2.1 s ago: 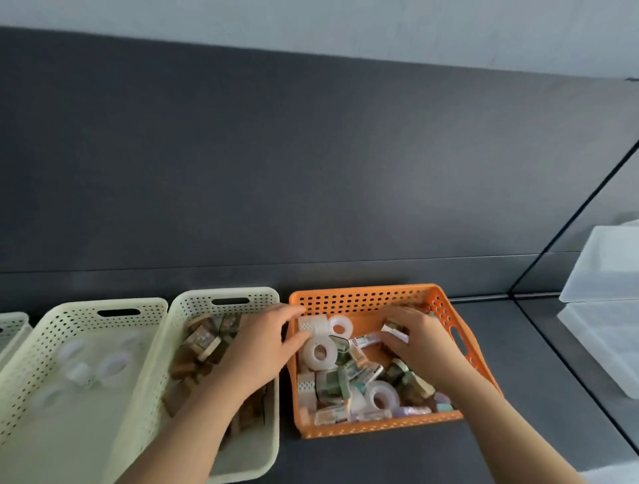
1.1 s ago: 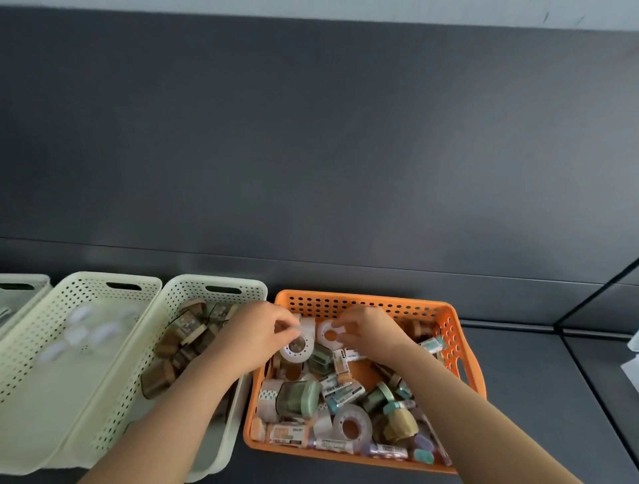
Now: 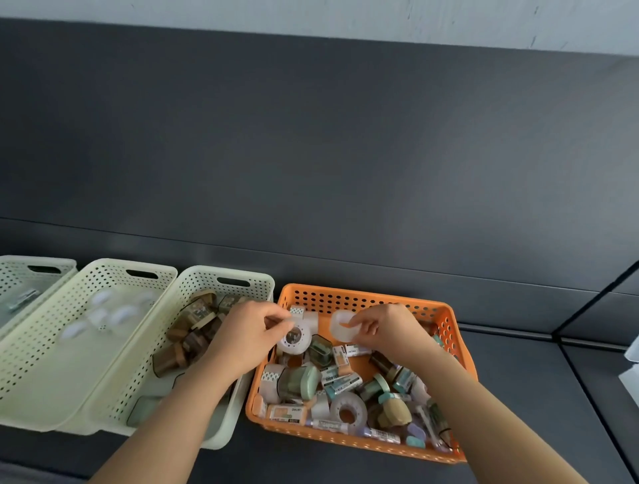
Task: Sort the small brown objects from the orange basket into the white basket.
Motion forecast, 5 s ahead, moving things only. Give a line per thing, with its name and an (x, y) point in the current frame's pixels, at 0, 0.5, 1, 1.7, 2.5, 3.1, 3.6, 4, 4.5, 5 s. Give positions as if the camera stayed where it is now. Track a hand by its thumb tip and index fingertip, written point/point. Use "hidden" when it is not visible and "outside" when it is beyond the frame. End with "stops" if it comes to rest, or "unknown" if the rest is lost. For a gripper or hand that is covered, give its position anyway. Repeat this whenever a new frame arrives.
white dotted tape roll: (294, 337) (171, 311) (63, 349) (70, 352) stops
clear tape roll: (344, 325) (226, 289) (89, 347) hidden hidden hidden (84, 339) (84, 339) (84, 339) hidden
purple eraser: hidden hidden hidden hidden (393, 356) (299, 308) outside outside stops
teal eraser: hidden hidden hidden hidden (423, 347) (351, 317) (8, 292) outside outside hidden
left hand: (293, 321)/(299, 315) (166, 299)/(168, 295) (68, 331)/(77, 329) (177, 305)/(194, 293) (396, 356)/(400, 338) (295, 317)/(299, 310) outside outside (48, 291)/(66, 281) (289, 366)/(303, 344)
right hand: (355, 337)/(346, 323) (236, 304)/(233, 293) (91, 348)/(101, 340) (241, 336)/(252, 322) (427, 351)/(421, 349) (349, 327)/(344, 306) (45, 301)/(47, 294) (2, 311)/(9, 308) (102, 310)/(118, 294) (355, 387)/(359, 366)

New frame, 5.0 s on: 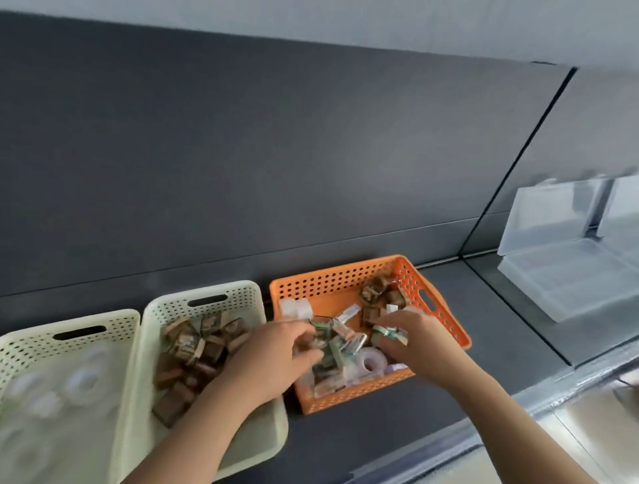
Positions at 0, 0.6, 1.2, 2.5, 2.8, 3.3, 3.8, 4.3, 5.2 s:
large green pencil sharpener: hidden (321, 326) (314, 309) hidden (184, 432) stops
green-lidded pencil sharpener: (326, 321) (326, 321) (326, 321) (326, 321) (327, 320) (314, 307) (252, 339) (177, 417) hidden
brown pencil sharpener: hidden hidden hidden (372, 289) (371, 291) (356, 303) (298, 307) (247, 398) hidden
amber brown pencil sharpener: hidden hidden hidden hidden hidden hidden hidden (357, 306) (366, 296)
left hand: (325, 344)/(323, 323) (332, 333)/(325, 305) (326, 313)/(314, 287) (324, 314)/(326, 291) (333, 321)/(333, 303) (309, 294)/(306, 283) (240, 320)/(235, 304) (177, 384)/(184, 376) (313, 332)/(316, 308)
right hand: (378, 338)/(371, 322) (379, 319)/(372, 314) (362, 319)/(357, 306) (376, 294)/(371, 286) (377, 291)/(371, 274) (360, 304)/(352, 295) (305, 303)/(290, 288) (243, 366)/(230, 364) (368, 299)/(359, 295)

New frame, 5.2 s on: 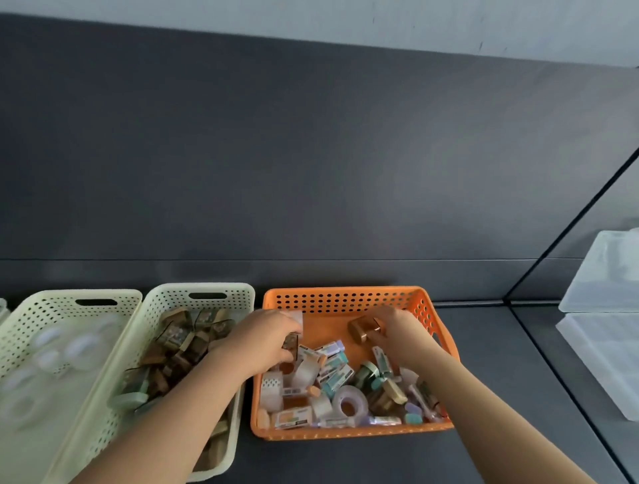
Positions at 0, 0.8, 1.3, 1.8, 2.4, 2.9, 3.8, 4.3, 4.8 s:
tan-lidded pencil sharpener: (290, 344) (172, 353) (136, 406) hidden hidden hidden hidden hidden hidden
amber brown pencil sharpener: (364, 328) (271, 318) (165, 397) hidden hidden hidden hidden hidden hidden
white dotted tape roll: (274, 326) (274, 326) (274, 326) (274, 326) (278, 323) (282, 322) (229, 315) outside outside
clear tape roll: (292, 325) (292, 325) (292, 325) (292, 325) (292, 325) (310, 332) (290, 309) (45, 380) (26, 427)
left hand: (297, 354)/(308, 328) (196, 366)/(191, 320) (131, 430)/(151, 376) (206, 356)/(222, 325) (276, 317)/(279, 289) (288, 328)/(295, 300) (238, 330)/(231, 284) outside outside/(9, 364)
right hand: (370, 331)/(362, 323) (275, 332)/(269, 298) (180, 400)/(180, 360) (281, 376)/(290, 344) (300, 329)/(299, 300) (324, 340)/(321, 320) (290, 323)/(288, 283) (43, 400)/(49, 348) (60, 392)/(72, 349)

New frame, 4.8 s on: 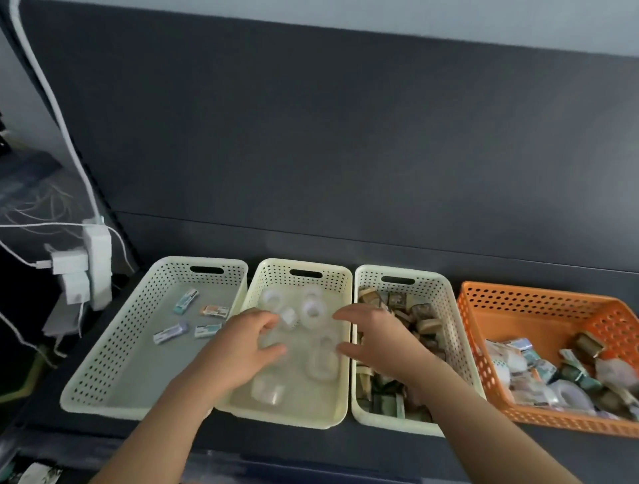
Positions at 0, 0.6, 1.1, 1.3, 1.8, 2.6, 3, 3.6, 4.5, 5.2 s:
frosted tape roll: hidden hidden (514, 360) (522, 352) (489, 312) (272, 351) (269, 361) stops
large clear tape roll: (570, 397) (570, 397) (570, 397) (565, 386) (525, 320) (319, 337) (322, 342) stops
left hand: (288, 346)/(285, 315) (533, 348)/(530, 327) (535, 361)/(519, 350) (534, 355)/(527, 340) (480, 315)/(487, 294) (278, 364)/(283, 322) (284, 334)/(282, 305) (516, 337)/(515, 314) (513, 333)/(517, 322) (520, 342)/(504, 322)
right hand: (335, 343)/(329, 310) (578, 367)/(564, 350) (561, 379)/(554, 379) (559, 368)/(553, 367) (523, 304)/(519, 302) (317, 322)/(313, 316) (341, 318)/(337, 303) (575, 358)/(570, 338) (580, 357)/(563, 345) (570, 365)/(552, 343)

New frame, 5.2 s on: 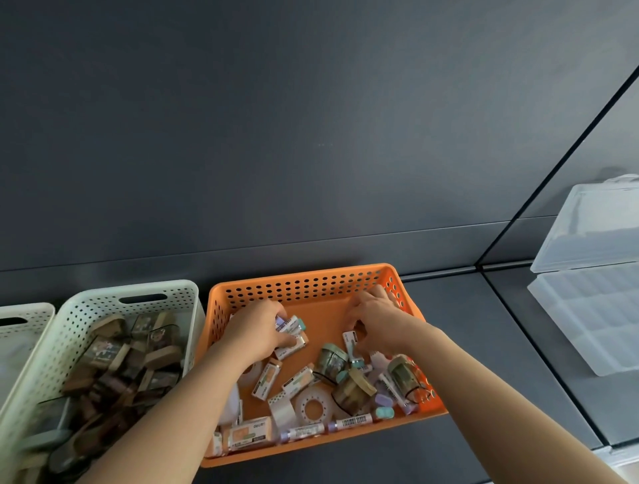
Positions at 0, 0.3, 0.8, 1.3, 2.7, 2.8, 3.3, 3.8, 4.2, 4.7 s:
purple and teal eraser pair: (290, 325) (287, 322) (287, 326) (244, 311) outside outside outside stops
teal eraser: (351, 345) (351, 345) (340, 334) (294, 301) outside outside hidden hidden hidden hidden
tan-lidded brown pencil sharpener: (355, 390) (355, 390) (355, 390) (355, 390) (355, 390) (355, 390) (355, 390) (355, 390) (355, 390) (367, 347)
left hand: (298, 337)/(289, 315) (293, 328)/(295, 314) (293, 338)/(286, 318) (259, 323)/(246, 317) outside outside outside (189, 406)/(211, 367) (311, 353)/(312, 330) (327, 369)/(333, 337)
right hand: (349, 350)/(339, 327) (349, 338)/(350, 329) (345, 334)/(348, 331) (297, 304)/(296, 296) outside outside outside (289, 406)/(297, 375) (353, 396)/(343, 360) (366, 356)/(362, 324)

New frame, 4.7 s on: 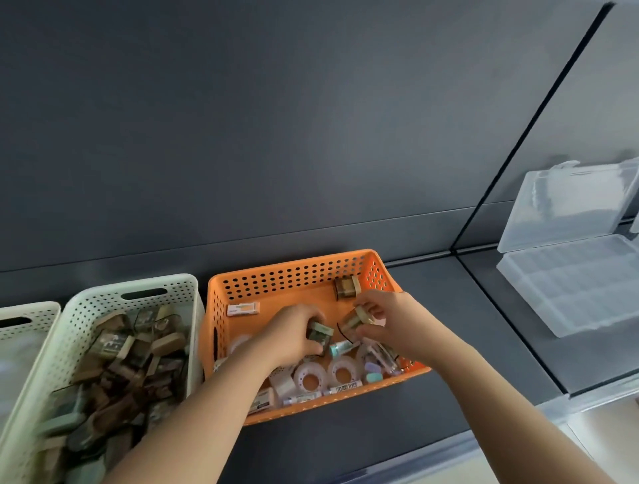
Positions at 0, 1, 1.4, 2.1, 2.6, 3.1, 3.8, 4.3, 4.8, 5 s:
small green pencil sharpener: (319, 333) (118, 378) stops
tan-lidded brown pencil sharpener: (356, 321) (164, 420) hidden hidden hidden hidden hidden hidden hidden hidden
white dotted tape roll: (230, 375) (230, 375) (225, 368) (243, 344) (92, 377) outside outside hidden hidden hidden
small dotted tape roll: (283, 383) (283, 383) (283, 383) (287, 377) (195, 323) outside hidden hidden hidden hidden
clear tape roll: (240, 346) (240, 346) (240, 346) (240, 346) (240, 346) (240, 346) (248, 343) (254, 340) (258, 329) (244, 334)
left hand: (321, 347)/(325, 318) (113, 363)/(112, 326) (241, 376)/(245, 325) (258, 348)/(263, 319) (136, 376)/(107, 335) outside (83, 358)/(96, 313) (256, 344)/(272, 313) (266, 334)/(265, 305) (258, 344)/(253, 300)
right hand: (355, 329)/(351, 302) (194, 333)/(188, 306) (280, 342)/(275, 322) (289, 382)/(269, 360) (196, 332)/(173, 303) outside (163, 352)/(167, 321) (309, 361)/(305, 330) (302, 386)/(301, 356) (302, 387)/(294, 360)

